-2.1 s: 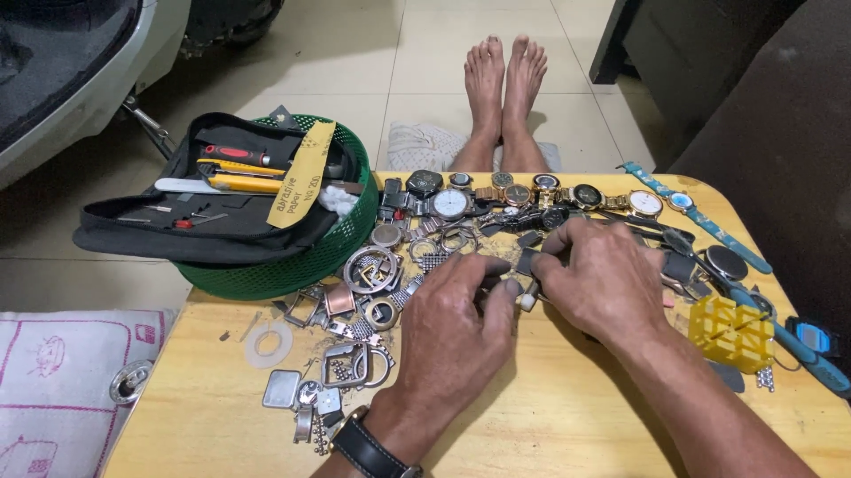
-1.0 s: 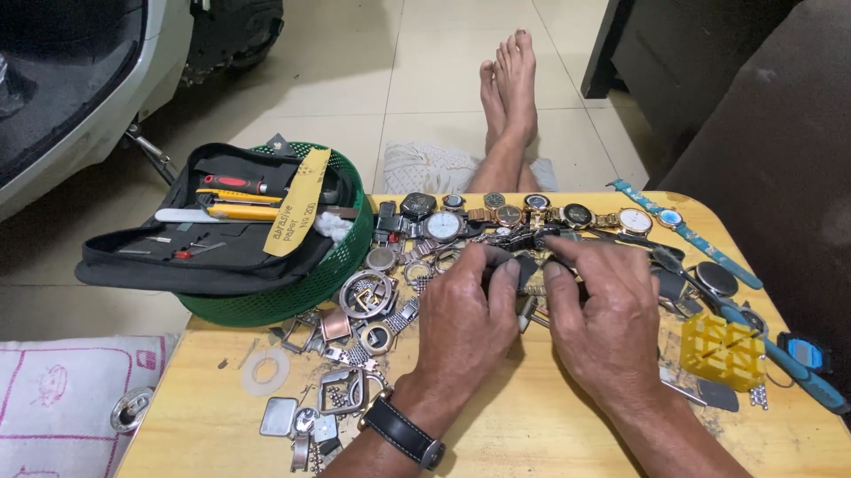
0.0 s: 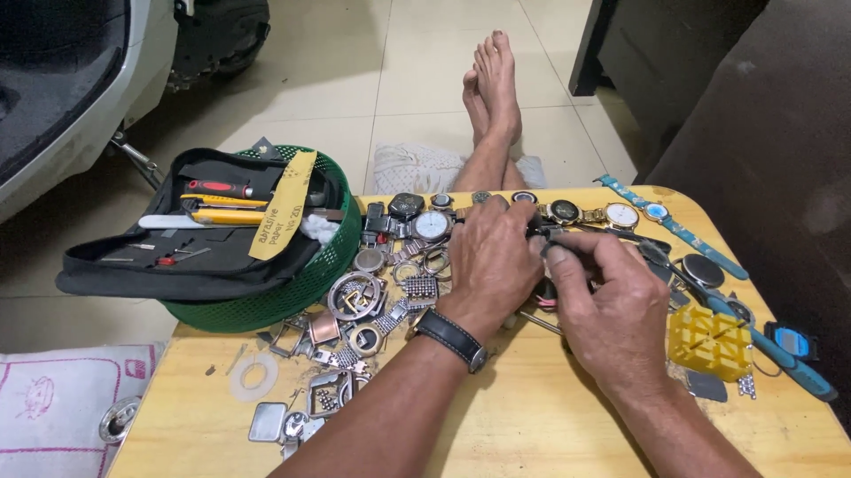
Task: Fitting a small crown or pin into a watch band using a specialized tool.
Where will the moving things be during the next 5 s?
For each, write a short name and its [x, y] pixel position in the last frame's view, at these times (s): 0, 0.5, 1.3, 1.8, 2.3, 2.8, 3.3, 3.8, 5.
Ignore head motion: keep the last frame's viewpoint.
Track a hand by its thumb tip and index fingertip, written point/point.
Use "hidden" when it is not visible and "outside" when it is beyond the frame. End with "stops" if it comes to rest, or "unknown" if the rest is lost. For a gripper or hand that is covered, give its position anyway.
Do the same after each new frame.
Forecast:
silver metal watch band: hidden hidden hidden hidden [511, 280] [497, 310] [524, 266] [472, 272] [468, 273]
small dark sandpaper piece: [549, 246] [546, 270] [540, 276] [570, 267] [535, 281] [544, 298] [544, 298] [544, 298] hidden
left hand: [533, 239]/[531, 217] [519, 264]/[521, 264] [516, 299]/[510, 316] [514, 285]/[505, 273] [501, 289]/[507, 268] [500, 283]/[514, 269] [511, 282]/[497, 279] [479, 281]/[492, 281] [475, 282]/[490, 285]
right hand: [557, 259]/[562, 243] [560, 292]/[562, 280] [558, 272]/[563, 275] [590, 267]/[591, 238] [549, 286]/[551, 264] [573, 292]/[556, 252] [520, 298]/[532, 260] [588, 293]/[590, 274] [531, 349]/[533, 351]

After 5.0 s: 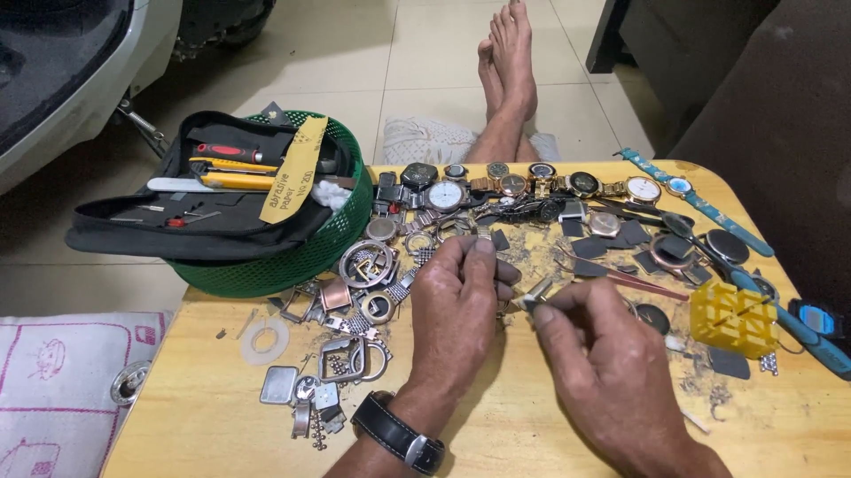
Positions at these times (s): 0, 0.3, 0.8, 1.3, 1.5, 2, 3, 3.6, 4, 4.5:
silver metal watch band: [484, 243] [488, 242] [471, 240] [430, 231] [430, 231] [518, 267] [523, 271] [513, 264] [530, 277] [527, 274]
folded gray sandpaper scrap: [535, 304] [547, 282] [519, 281] [507, 301] [476, 287] [525, 259] [526, 257] [519, 257] [536, 257] [535, 252]
small hammer with thin steel handle: [540, 289] [671, 376] [652, 348] [666, 338] stops
left hand: [491, 253]/[506, 256] [494, 257]/[507, 255] [479, 254]/[484, 236] [438, 243]/[449, 239] [439, 242]/[451, 244] [513, 285]/[521, 284] [521, 283]/[537, 280] [517, 276]/[530, 270] [526, 290]/[541, 291] [525, 286]/[534, 287]
right hand: [545, 321]/[548, 323] [549, 294]/[556, 289] [531, 291]/[532, 286] [511, 309]/[515, 310] [486, 303]/[483, 303] [532, 266]/[535, 258] [536, 262]/[540, 254] [526, 269]/[524, 245] [544, 262]/[544, 237] [543, 256]/[556, 236]

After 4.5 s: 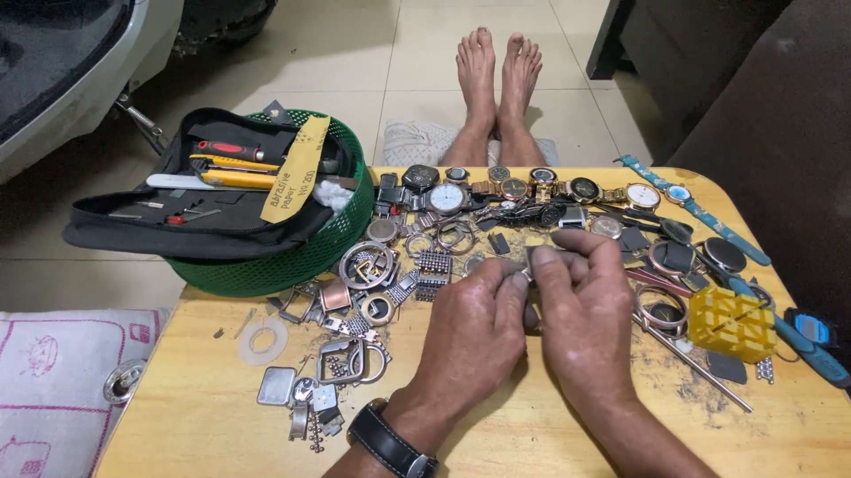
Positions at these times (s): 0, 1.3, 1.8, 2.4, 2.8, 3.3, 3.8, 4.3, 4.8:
silver metal watch band: [527, 275] [540, 257] [534, 254] [535, 281] [544, 258] [544, 256] [540, 261] [533, 281] [541, 283]
folded gray sandpaper scrap: [535, 254] [527, 262] [519, 262] [541, 252] [524, 266] [526, 265] [528, 264] [539, 253] [551, 249]
left hand: [524, 287]/[533, 288] [523, 292]/[536, 291] [524, 293]/[534, 298] [530, 300]/[547, 290] [523, 297]/[534, 303] [523, 295]/[535, 302] [528, 295]/[532, 307] stops
right hand: [542, 258]/[555, 237] [537, 265]/[560, 234] [528, 270]/[555, 227] [549, 258]/[559, 240] [534, 274]/[560, 232] [535, 268]/[560, 235] [538, 274]/[560, 234] [545, 259]/[558, 240] [557, 257]/[572, 231]

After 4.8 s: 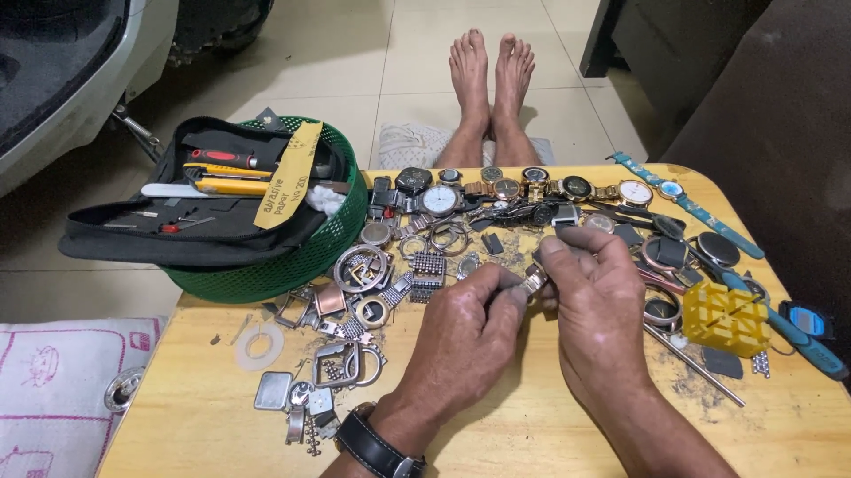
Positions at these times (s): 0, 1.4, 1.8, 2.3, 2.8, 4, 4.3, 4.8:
silver metal watch band: [532, 281] [517, 281] [518, 282] [527, 280] [530, 278] [517, 278] stops
folded gray sandpaper scrap: [543, 248] [521, 256] [525, 258] [540, 248] [544, 247] [518, 265] [530, 251] [517, 266]
left hand: [517, 300]/[527, 308] [512, 295]/[533, 290] [510, 293]/[516, 308] [515, 297]/[518, 309] [517, 298]/[521, 309] [509, 289]/[516, 300] [512, 300]/[534, 291] [504, 300]/[532, 286]
right hand: [548, 255]/[563, 230] [522, 263]/[528, 246] [531, 265]/[553, 230] [543, 256]/[553, 232] [549, 252]/[559, 233] [526, 272]/[546, 235] [535, 257]/[552, 229] [521, 273]/[545, 236]

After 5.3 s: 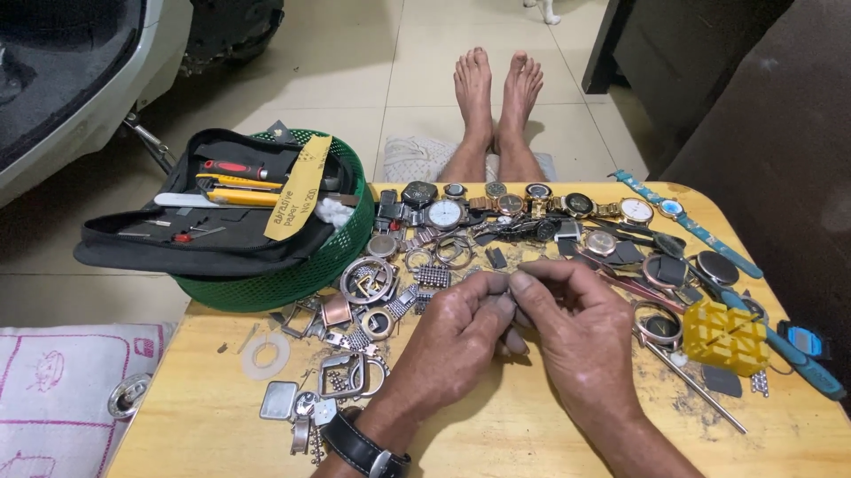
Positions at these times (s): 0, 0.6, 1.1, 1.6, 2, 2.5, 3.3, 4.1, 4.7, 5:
silver metal watch band: [509, 296] [530, 277] [513, 296] [524, 292] [520, 294] [529, 296] [519, 297] stops
folded gray sandpaper scrap: [515, 281] [512, 282] [517, 279] [544, 259] [531, 275] [542, 261] [527, 281] [526, 277] [535, 267] [527, 280]
left hand: [508, 305]/[529, 300] [517, 318]/[532, 296] [510, 312]/[530, 300] [505, 305]/[524, 311] [516, 308]/[528, 304] [515, 313]/[522, 324] [513, 307]/[520, 319] [514, 310]/[518, 322] stops
right hand: [519, 291]/[522, 273] [515, 289]/[529, 258] [520, 283]/[534, 257] [547, 266]/[558, 248] [536, 280]/[562, 245] [545, 267]/[556, 250] [535, 277]/[534, 263] [532, 280]/[550, 254] [541, 269]/[555, 253] [536, 274]/[550, 254]

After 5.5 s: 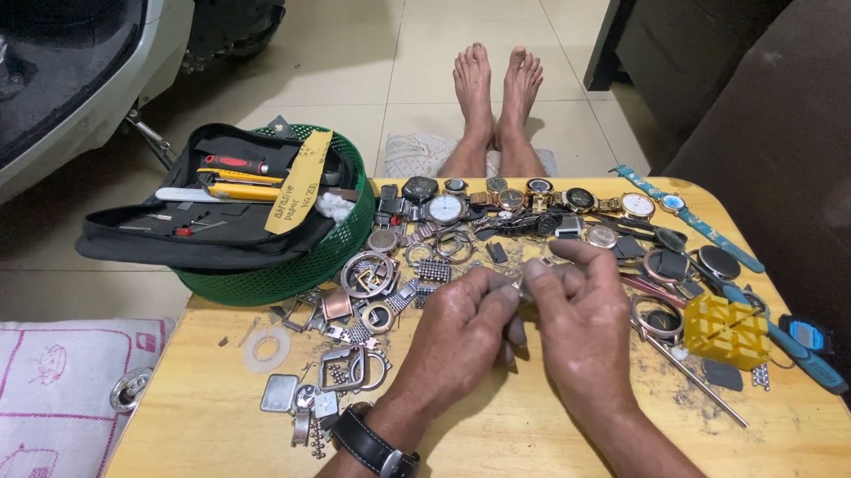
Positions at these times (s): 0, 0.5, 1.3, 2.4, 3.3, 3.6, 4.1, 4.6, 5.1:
right hand: [535, 274]/[554, 246] [539, 269]/[563, 244] [538, 274]/[559, 248] [533, 273]/[561, 243] [523, 273]/[545, 245] [529, 270]/[535, 267] [526, 275]/[529, 270] [537, 277]/[549, 265] [530, 279]/[531, 272]

